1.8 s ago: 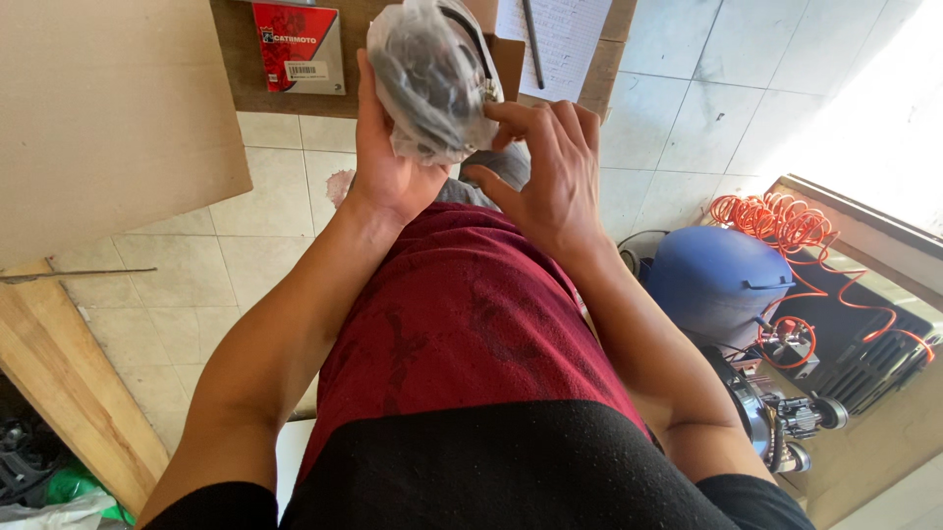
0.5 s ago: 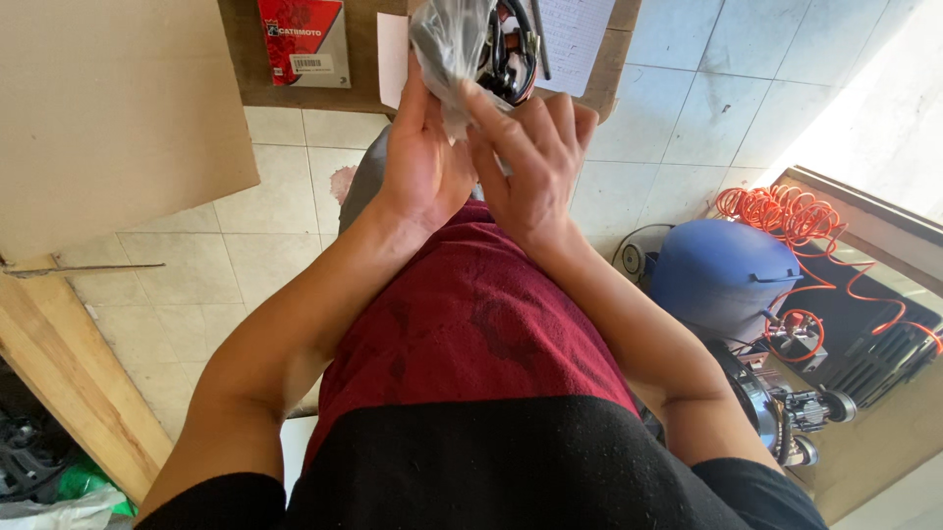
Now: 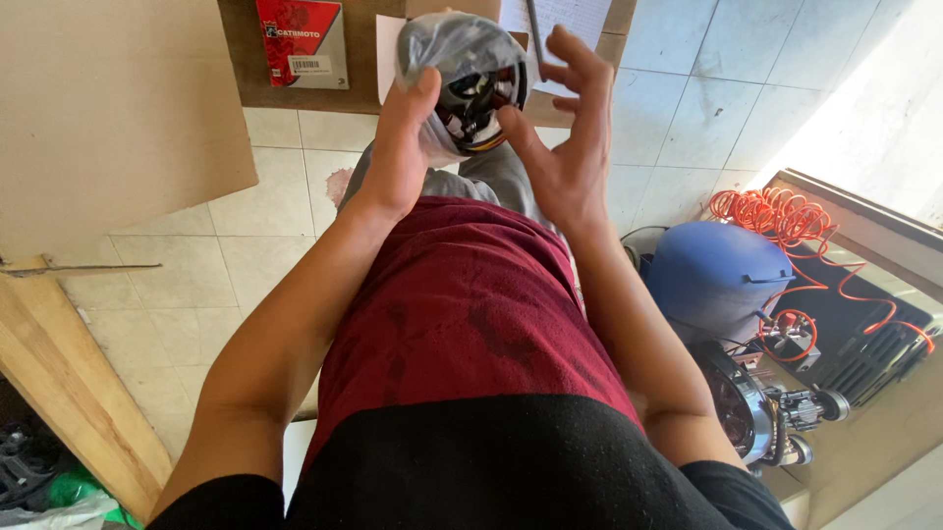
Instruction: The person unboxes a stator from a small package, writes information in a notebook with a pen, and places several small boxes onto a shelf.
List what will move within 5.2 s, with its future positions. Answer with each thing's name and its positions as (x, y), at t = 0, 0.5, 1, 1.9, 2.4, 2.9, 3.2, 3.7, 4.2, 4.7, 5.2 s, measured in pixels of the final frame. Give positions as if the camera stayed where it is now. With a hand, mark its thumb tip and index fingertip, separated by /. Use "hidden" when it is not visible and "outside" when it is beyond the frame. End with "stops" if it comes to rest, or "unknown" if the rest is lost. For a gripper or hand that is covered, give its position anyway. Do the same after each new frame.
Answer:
stator with copper coils and black cable: (471, 91) (481, 126) (481, 134) (482, 145) (499, 111) (500, 119) (510, 126) (511, 129) (520, 119) (552, 127) (640, 76)
translucent plastic bag: (449, 52) (468, 65) (470, 77) (467, 83) (458, 61) (464, 65) (471, 86) (479, 117) (467, 98) (505, 85) (557, 73)
left hand: (431, 76)/(452, 26) (431, 71)/(492, 57) (448, 74)/(488, 81) (452, 88)/(484, 109) (432, 64)/(470, 53) (436, 54)/(440, 96) (455, 64)/(435, 110) (491, 71)/(466, 90) (457, 44)/(450, 72) (497, 55)/(490, 81) (536, 39)/(528, 55)
right hand: (504, 118)/(547, 53) (522, 96)/(520, 89) (519, 102)/(527, 107) (499, 75)/(505, 90) (509, 109)/(513, 62) (498, 116)/(510, 102) (502, 121)/(529, 111) (503, 128)/(539, 107) (528, 118)/(544, 79) (549, 137)/(594, 100) (628, 85)/(653, 47)

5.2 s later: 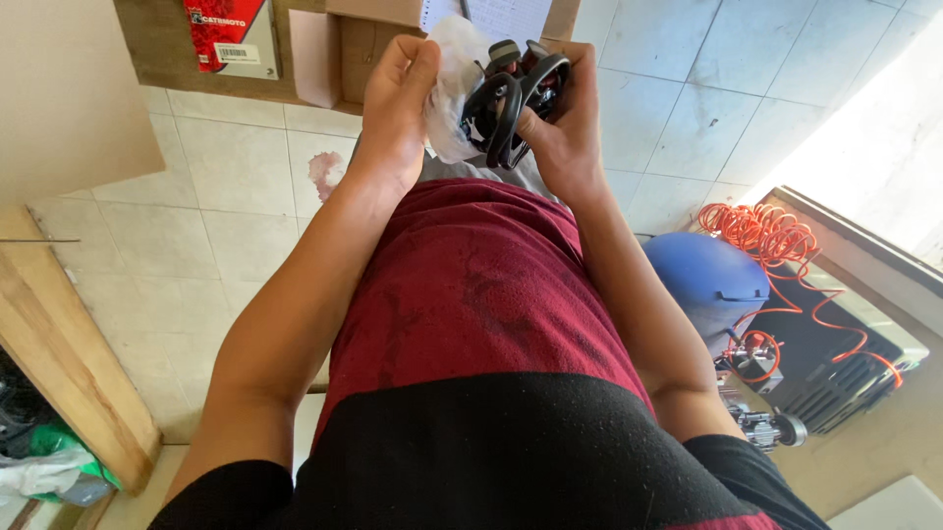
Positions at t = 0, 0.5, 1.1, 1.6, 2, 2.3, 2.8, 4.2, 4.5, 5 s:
stator with copper coils and black cable: (519, 97) (567, 73) (591, 68) (555, 61) (499, 91) (508, 90) (525, 84) (536, 86) (579, 84) (581, 70)
translucent plastic bag: (452, 85) (447, 58) (528, 12) outside stops
left hand: (430, 50)/(432, 64) (381, 27)/(371, 15) (528, 48)/(512, 17) (488, 50)/(503, 45) (466, 68)/(468, 13) (478, 108)/outside (502, 68)/(498, 8) (479, 43)/(506, 14) (478, 60)/(501, 23) (519, 59)/(501, 56)
right hand: (500, 106)/(536, 68) (575, 67)/(537, 58) (595, 62)/(564, 53) (544, 81)/(569, 45) (512, 158)/(523, 106) (543, 92)/(543, 51) (550, 81)/(550, 37) (525, 144)/(546, 23) (564, 90)/(548, 74) (615, 48)/(518, 61)

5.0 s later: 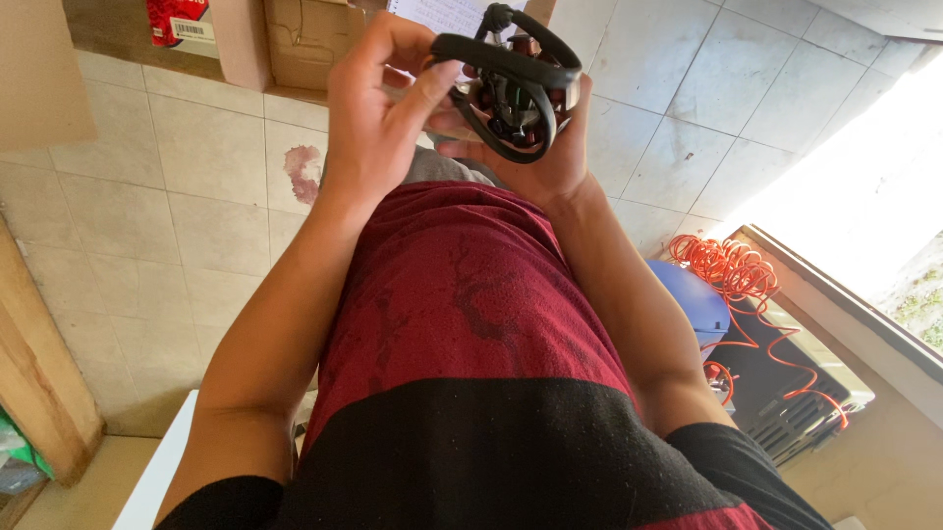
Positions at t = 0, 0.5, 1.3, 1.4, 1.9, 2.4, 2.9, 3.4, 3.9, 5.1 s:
stator with copper coils and black cable: (523, 85) (601, 64) (691, 42) (664, 57) (586, 101) (550, 90) (547, 84) (538, 101) (553, 41) (438, 100)
left hand: (453, 65)/(440, 60) (380, 82)/(386, 62) (417, 101)/(449, 79) (424, 90)/(448, 59) (511, 121)/(500, 126) (484, 132)/(484, 113) (473, 121)/(478, 103) (494, 102)/(492, 80) (513, 78)/outside (409, 79)/outside
right hand: (561, 68)/(467, 71) (644, 48)/(555, 38) (770, 42)/outside (729, 48)/(606, 1) (579, 168)/outside (513, 164)/outside (525, 152)/outside (503, 151)/(544, 55) (567, 62)/outside (425, 106)/(447, 50)

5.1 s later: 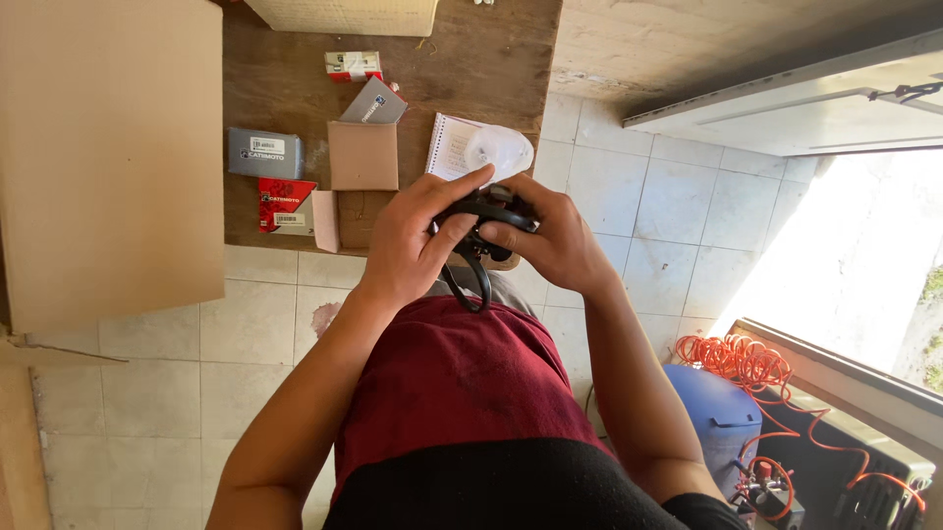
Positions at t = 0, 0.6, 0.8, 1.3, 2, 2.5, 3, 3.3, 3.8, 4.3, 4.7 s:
stator with copper coils and black cable: (491, 224) (460, 234) (486, 221) (464, 224) (484, 224) (492, 213) (503, 220) (496, 227) (482, 213) (460, 255) (470, 234)
left hand: (478, 212)/(491, 168) (443, 208)/(440, 192) (436, 193)/(442, 190) (433, 172)/(429, 204) (445, 245)/(441, 213) (430, 199)/(446, 189) (417, 173)/(444, 175) (434, 195)/(459, 197) (462, 225)/(454, 185) (450, 255)/(457, 222) (453, 217)/(469, 198)
right hand: (479, 230)/(488, 198) (456, 241)/(475, 216) (454, 217)/(477, 203) (509, 204)/(478, 208) (517, 210)/(496, 194) (502, 204)/(512, 198) (512, 218)/(532, 214) (539, 210)/(517, 212) (530, 213)/(504, 185) (448, 244)/(464, 208) (480, 208)/(471, 190)

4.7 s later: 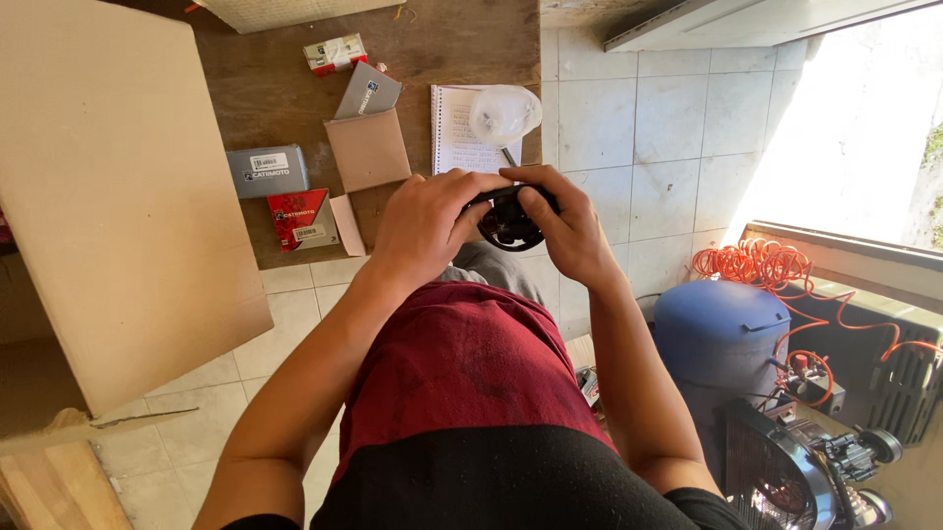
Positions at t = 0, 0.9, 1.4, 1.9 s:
stator with copper coils and black cable: (513, 216) (525, 192) (513, 216) (504, 252)
left hand: (494, 204)/(507, 181) (518, 226)/(481, 193) (493, 219)/(481, 193) (502, 242)/(495, 216)
right hand: (517, 188)/(501, 170) (571, 174)/(555, 169) (537, 206)/(534, 175) (495, 233)/(507, 227)

